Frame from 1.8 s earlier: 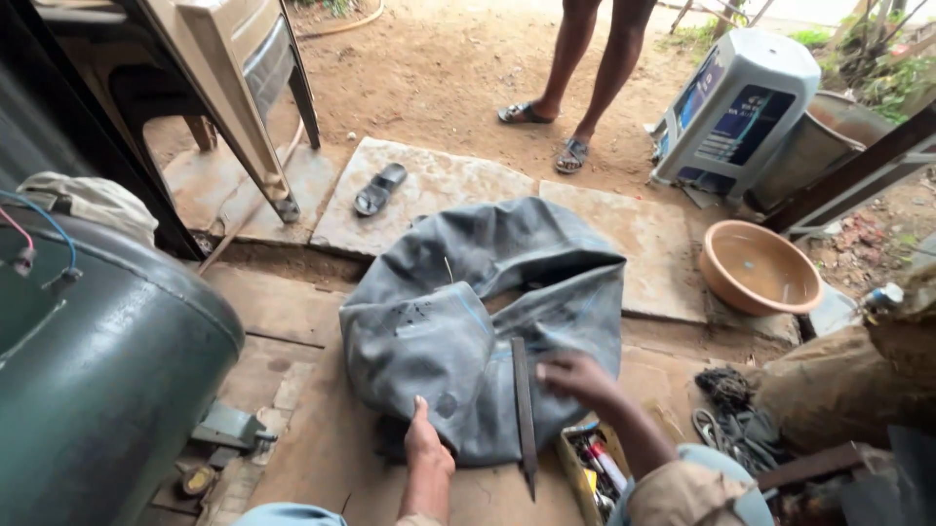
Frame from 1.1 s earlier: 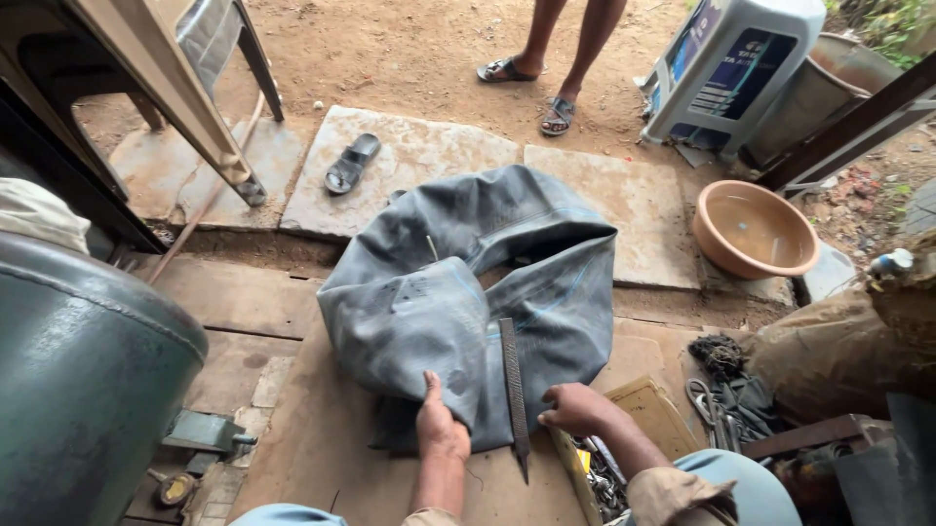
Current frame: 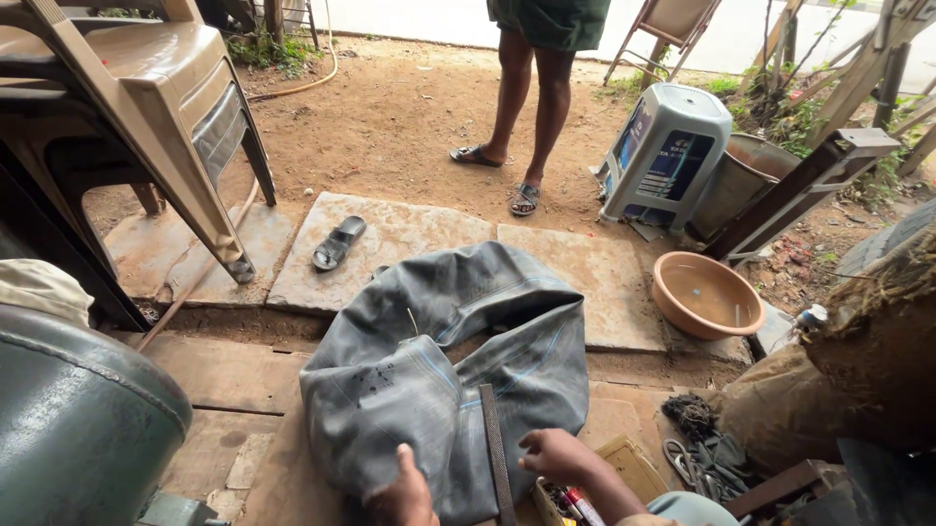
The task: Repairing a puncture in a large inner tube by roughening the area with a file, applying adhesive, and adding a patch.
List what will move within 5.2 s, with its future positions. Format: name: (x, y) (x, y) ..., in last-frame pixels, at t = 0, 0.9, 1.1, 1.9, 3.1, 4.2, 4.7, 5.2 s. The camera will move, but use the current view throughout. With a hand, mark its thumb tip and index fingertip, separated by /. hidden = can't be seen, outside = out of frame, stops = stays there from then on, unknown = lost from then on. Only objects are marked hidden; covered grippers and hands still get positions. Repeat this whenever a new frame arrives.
large grey rubber inner tube: (446, 374) (437, 350) (437, 350) (457, 382) (451, 368) (452, 372) (448, 382) (446, 382)
long flat metal file: (496, 454) (484, 431) (488, 441) (521, 466) (500, 469) (506, 435) (452, 457) (413, 415)
left hand: (403, 450)/(372, 505) (513, 479)/(508, 484) (511, 475)/(508, 479) (387, 463)/(343, 494) (382, 476)/(400, 468) (379, 457)/(404, 452) (420, 476)/(414, 467) (422, 478)/(418, 469)
right hand: (522, 465)/(524, 448) (532, 445)/(529, 427) (531, 448)/(530, 431) (583, 393)/(602, 361) (502, 495)/(509, 486) (515, 465)/(516, 483) (493, 503)/(492, 482) (444, 453)/(447, 424)

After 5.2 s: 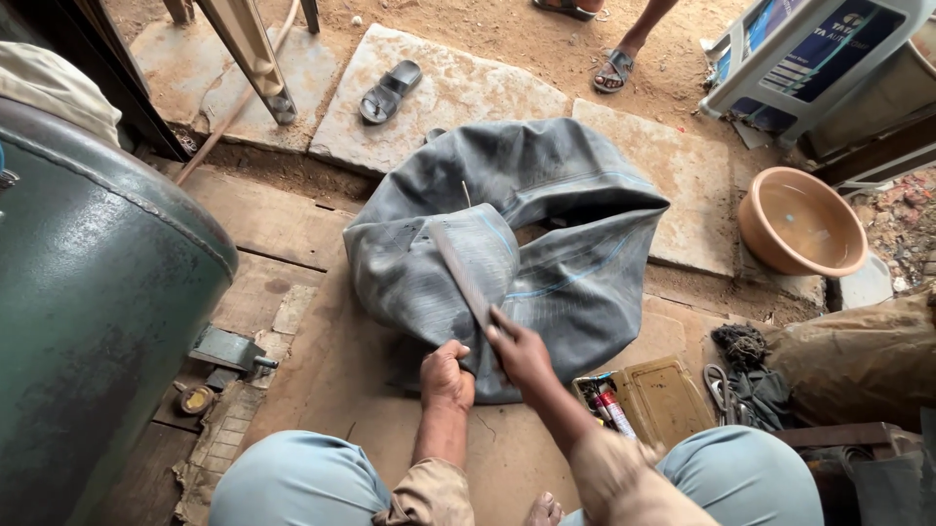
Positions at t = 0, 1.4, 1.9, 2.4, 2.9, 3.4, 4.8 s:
large grey rubber inner tube: (503, 259) (521, 253) (515, 245) (512, 237) (508, 244) (499, 264) (494, 259)
long flat metal file: (469, 288) (543, 291) (523, 315) (499, 309) (495, 353) (490, 364) (442, 288)
left hand: (464, 346)/(460, 337) (466, 341)/(461, 326) (466, 352)/(457, 342) (465, 344)/(459, 332) (465, 342)/(458, 335) (460, 349)/(456, 338) (454, 357)/(454, 364)
right hand: (494, 329)/(498, 301) (538, 363)/(540, 352) (532, 384)/(535, 368) (532, 364)/(526, 348) (537, 419)/(535, 387) (530, 414)/(530, 383) (475, 347)/(477, 324)

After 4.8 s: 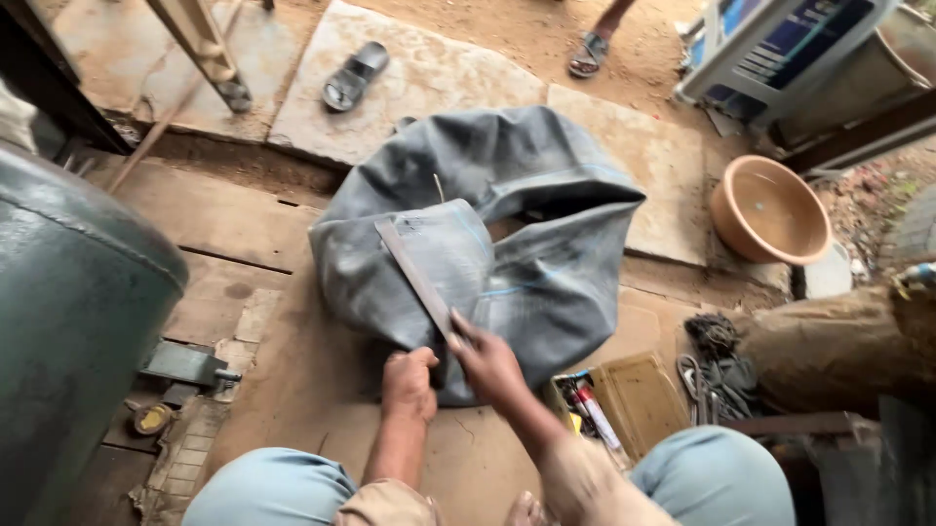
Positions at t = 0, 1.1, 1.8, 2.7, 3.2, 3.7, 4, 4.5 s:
large grey rubber inner tube: (474, 251) (486, 250) (493, 253) (489, 252) (470, 255) (488, 251) stops
long flat metal file: (420, 286) (451, 289) (474, 294) (460, 303) (457, 339) (485, 366) (460, 269) (464, 265)
left hand: (438, 355)/(439, 361) (449, 358)/(448, 358) (449, 354)/(447, 353) (451, 346)/(449, 342) (450, 355)/(450, 358) (456, 352)/(449, 350) (459, 354)/(451, 352) (461, 353)/(457, 347)
right hand: (458, 344)/(460, 319) (475, 344)/(478, 316) (494, 344)/(497, 321) (478, 361)/(482, 334) (484, 398)/(490, 371) (510, 427)/(511, 395) (480, 336)/(485, 309) (482, 330)/(489, 306)

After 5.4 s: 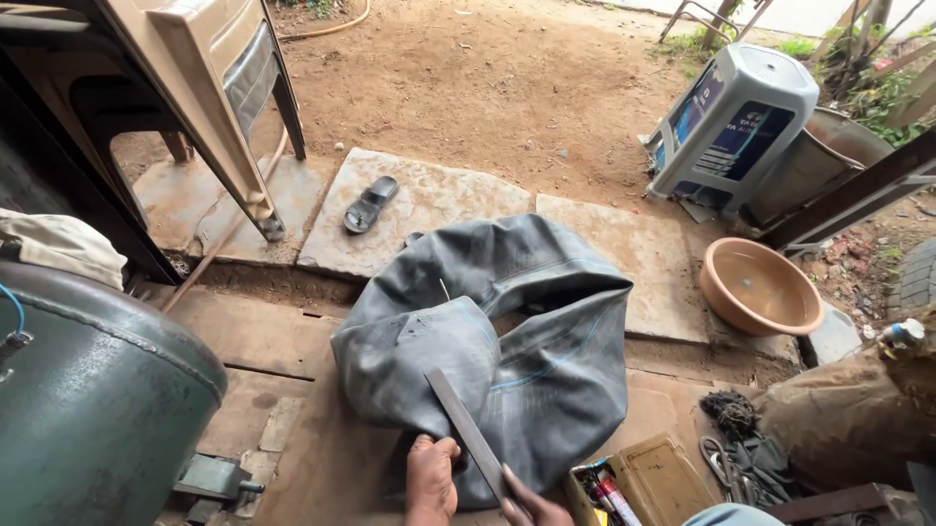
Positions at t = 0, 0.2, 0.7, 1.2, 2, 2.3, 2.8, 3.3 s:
long flat metal file: (472, 441) (439, 391) (442, 412) (468, 451) (452, 385) (476, 454) (518, 414) (518, 414)
left hand: (455, 444)/(449, 441) (452, 449)/(450, 443) (447, 451)/(444, 439) (448, 451)/(443, 441) (454, 466)/(453, 460) (456, 464)/(450, 467) (454, 470)/(447, 462) outside
right hand: (503, 496)/(505, 462) (468, 439)/(472, 414) (475, 468)/(476, 433) (502, 507)/(501, 471) (477, 431)/(477, 410) (512, 515)/(510, 485) (532, 443)/(543, 421) outside/(696, 488)

